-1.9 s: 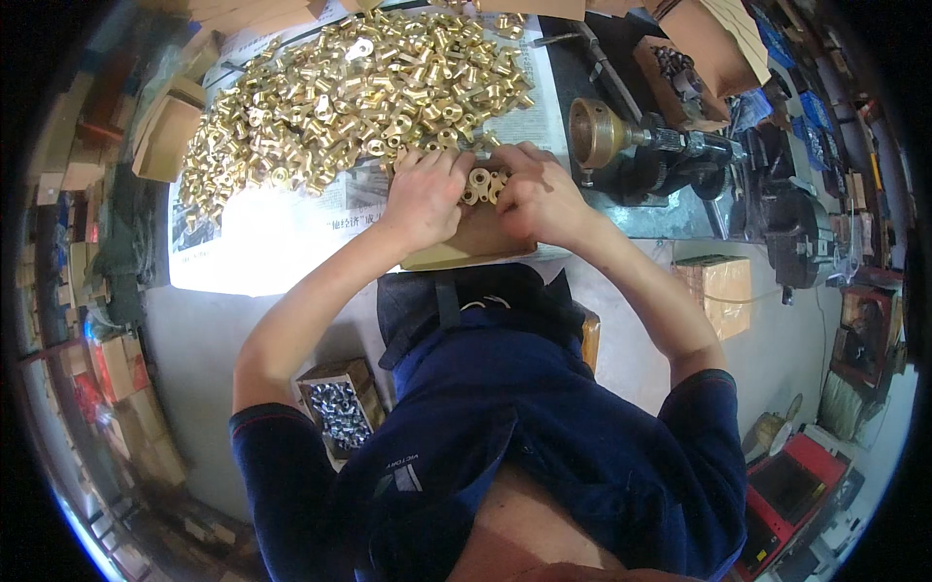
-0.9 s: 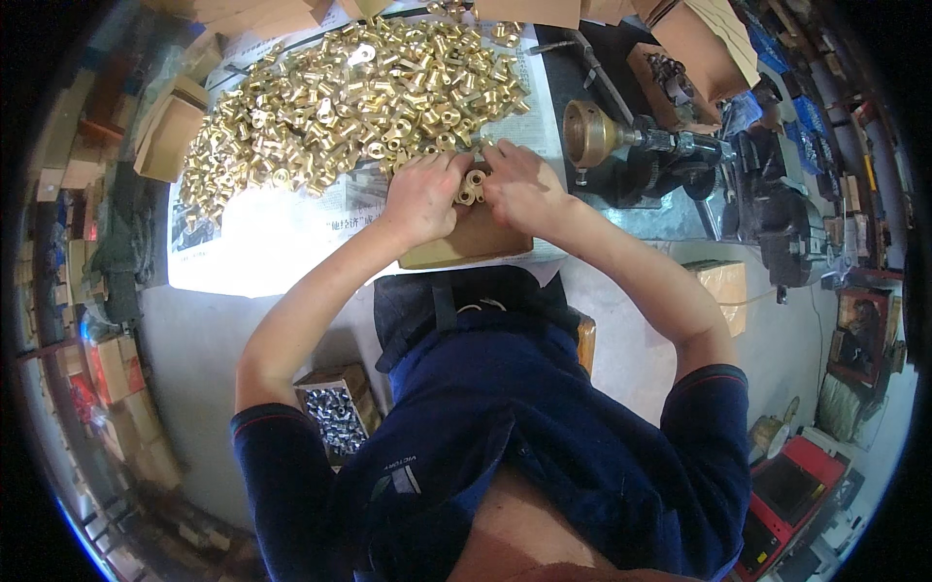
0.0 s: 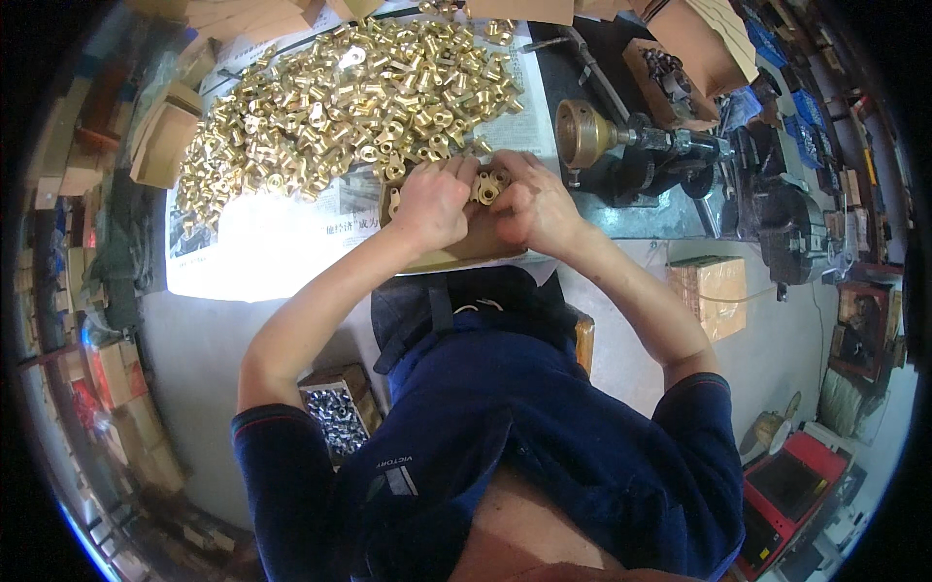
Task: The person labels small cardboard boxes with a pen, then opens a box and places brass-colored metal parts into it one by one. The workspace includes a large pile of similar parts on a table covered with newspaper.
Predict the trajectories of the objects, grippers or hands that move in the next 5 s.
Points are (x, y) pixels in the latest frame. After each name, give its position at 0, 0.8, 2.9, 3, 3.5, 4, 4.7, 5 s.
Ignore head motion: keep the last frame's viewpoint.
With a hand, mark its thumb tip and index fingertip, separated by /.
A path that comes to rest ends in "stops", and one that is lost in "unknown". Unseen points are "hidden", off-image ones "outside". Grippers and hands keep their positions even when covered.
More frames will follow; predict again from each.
left hand: (466, 206)/(470, 164) (472, 208)/(469, 160) (397, 213)/(404, 178) (396, 212)/(404, 170) (364, 219)/(360, 180) (322, 217)/(317, 191) (288, 201)/(279, 187) (290, 194)/(276, 181)
right hand: (507, 224)/(495, 209) (524, 238)/(502, 189) (459, 262)/(417, 208) (463, 278)/(410, 230) outside (738, 470)/(516, 524) (528, 355)/(462, 326) (512, 351)/(455, 329)

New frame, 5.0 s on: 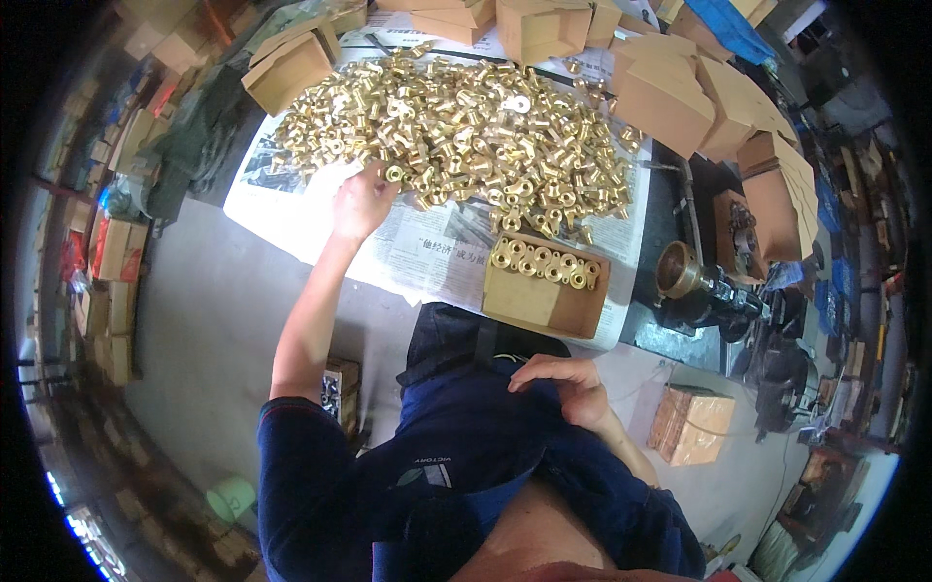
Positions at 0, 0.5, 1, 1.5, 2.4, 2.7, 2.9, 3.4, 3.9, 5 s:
flanged brass part: (393, 173) (390, 193) (548, 341) (582, 348) (581, 298) stops
left hand: (395, 189)/(387, 170) (396, 203)/(392, 179) (539, 345)/(541, 325) (548, 347)/(561, 328) (560, 305)/(567, 295) (559, 302)/(569, 287) (557, 304)/(572, 286) (559, 299)/(570, 283) (558, 296)/(554, 281) (410, 217)/(399, 203)
right hand: (561, 414)/(516, 379) (545, 414)/(518, 369) (544, 389)/(532, 360) (590, 386)/(569, 369) (623, 383)/(590, 363) (623, 383)/(592, 366) (628, 386)/(593, 367) (630, 386)/(591, 365) (619, 390)/(589, 366) (575, 397)/(557, 368)

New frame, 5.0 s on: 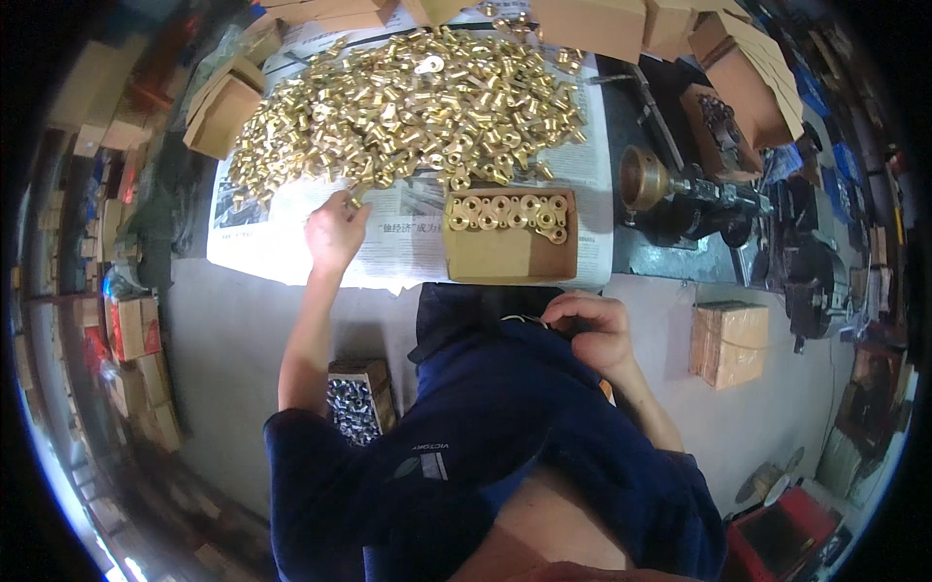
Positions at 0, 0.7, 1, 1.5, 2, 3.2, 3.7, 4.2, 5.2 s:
flanged brass part: (354, 201) (518, 301) (531, 285) (524, 250) (532, 238) stops
flanged brass part: hidden hidden hidden hidden hidden (347, 188) (381, 206) (492, 255) (506, 237)
left hand: (369, 208)/(355, 199) (511, 314)/(520, 290) (521, 298)/(526, 275) (512, 261)/(515, 245) (521, 246)/(519, 236) (356, 195)/(354, 183) (388, 213)/(387, 200) (493, 260)/(486, 251) (496, 250)/(499, 236)
right hand: (574, 346)/(546, 319) (548, 348)/(530, 323) (550, 330)/(538, 313) (570, 323)/(559, 310) (571, 331)/(555, 315) (570, 340)/(552, 318) (568, 342)/(552, 321) (571, 346)/(554, 322) (551, 357)/(534, 333)

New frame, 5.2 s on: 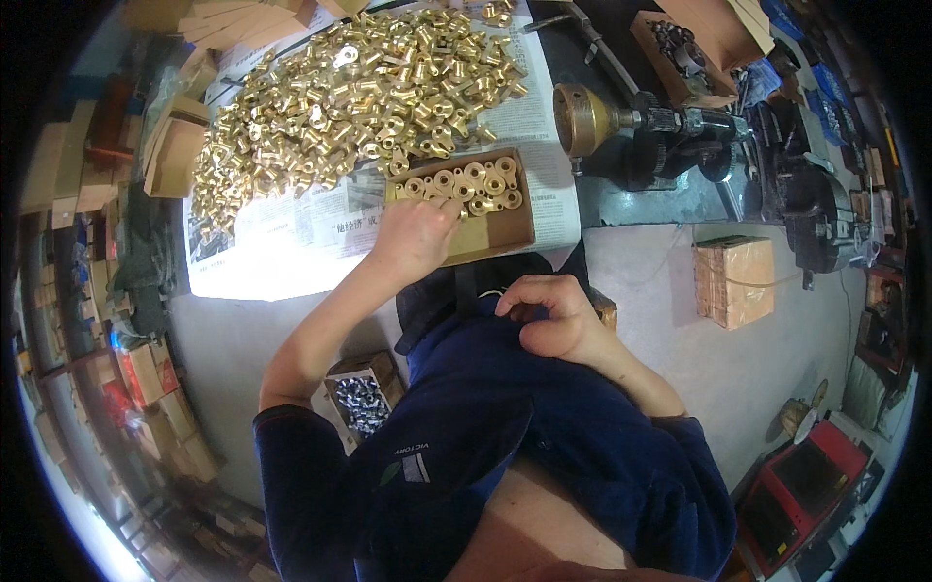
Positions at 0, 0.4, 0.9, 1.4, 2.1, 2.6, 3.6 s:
flanged brass part: hidden hidden hidden (316, 186) (338, 203) (444, 232) (444, 217)
left hand: (454, 227)/(454, 212) (455, 221)/(455, 207) (456, 218)/(455, 205) (330, 187)/(314, 180) (351, 207)/(339, 206) (414, 245)/(430, 234) (419, 231)/(429, 219)

